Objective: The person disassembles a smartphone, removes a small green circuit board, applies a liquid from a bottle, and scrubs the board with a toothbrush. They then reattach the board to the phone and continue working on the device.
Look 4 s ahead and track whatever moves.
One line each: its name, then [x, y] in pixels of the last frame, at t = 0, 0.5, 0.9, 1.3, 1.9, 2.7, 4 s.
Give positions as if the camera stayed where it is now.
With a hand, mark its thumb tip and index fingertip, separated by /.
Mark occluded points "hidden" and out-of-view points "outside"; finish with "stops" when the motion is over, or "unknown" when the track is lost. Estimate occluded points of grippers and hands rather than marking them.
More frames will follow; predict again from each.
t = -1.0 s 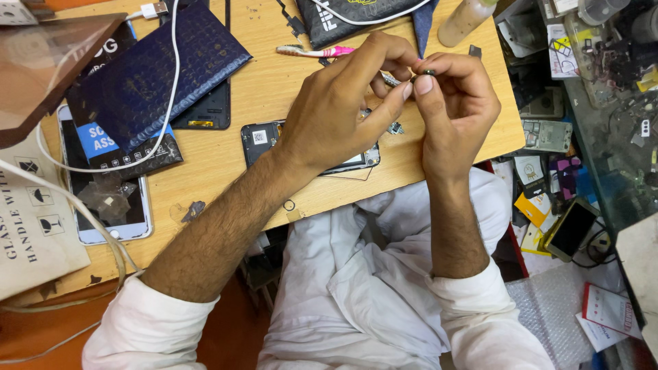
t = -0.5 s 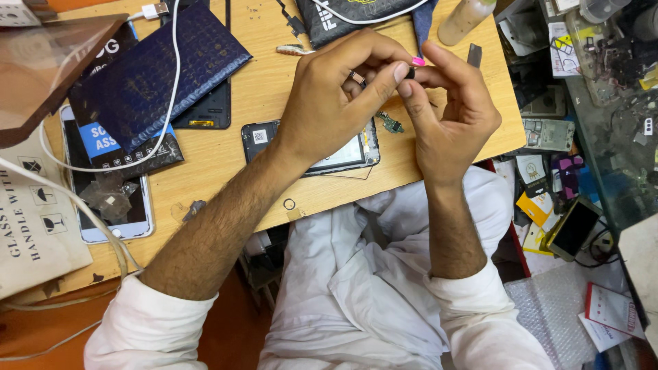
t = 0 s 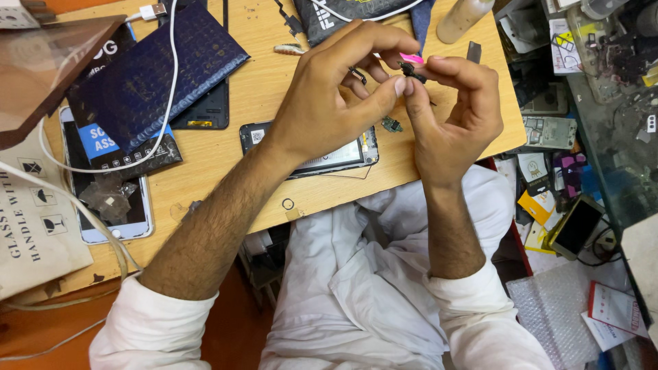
small green circuit board: [412, 72] [407, 78] [410, 80] [397, 82] [387, 138] [372, 145] [370, 144]
left hand: [397, 85]/[405, 51] [388, 85]/[400, 60] [393, 87]/[393, 70] [389, 88]/[381, 75] [378, 133]/[362, 102] [363, 146]/[359, 102] [347, 176]/[356, 101]
right hand: [410, 79]/[437, 63] [406, 82]/[433, 70] [406, 85]/[431, 71] [411, 85]/[422, 78] [394, 147]/[403, 140] [381, 155]/[386, 145] [379, 150]/[380, 136]

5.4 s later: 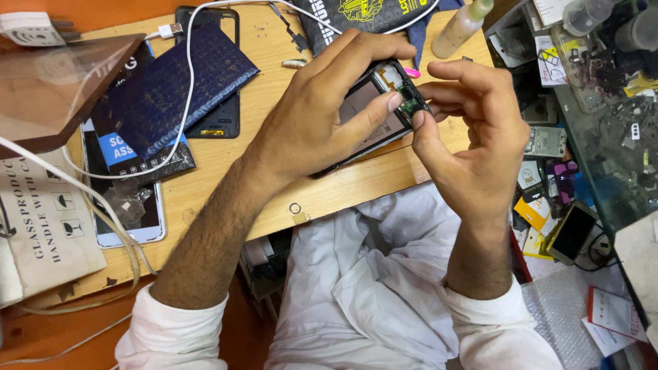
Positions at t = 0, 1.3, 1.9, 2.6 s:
small green circuit board: [410, 107] [412, 86] [405, 89] hidden
opened black smartphone: [362, 118] [373, 107] [382, 106] [385, 95]
left hand: [395, 104]/[399, 50] [395, 95]/[385, 83] [395, 104]/[387, 89] [388, 107]/[398, 87]
right hand: [418, 113]/[447, 72] [413, 103]/[435, 90] [407, 101]/[423, 85] [403, 106]/[438, 76]

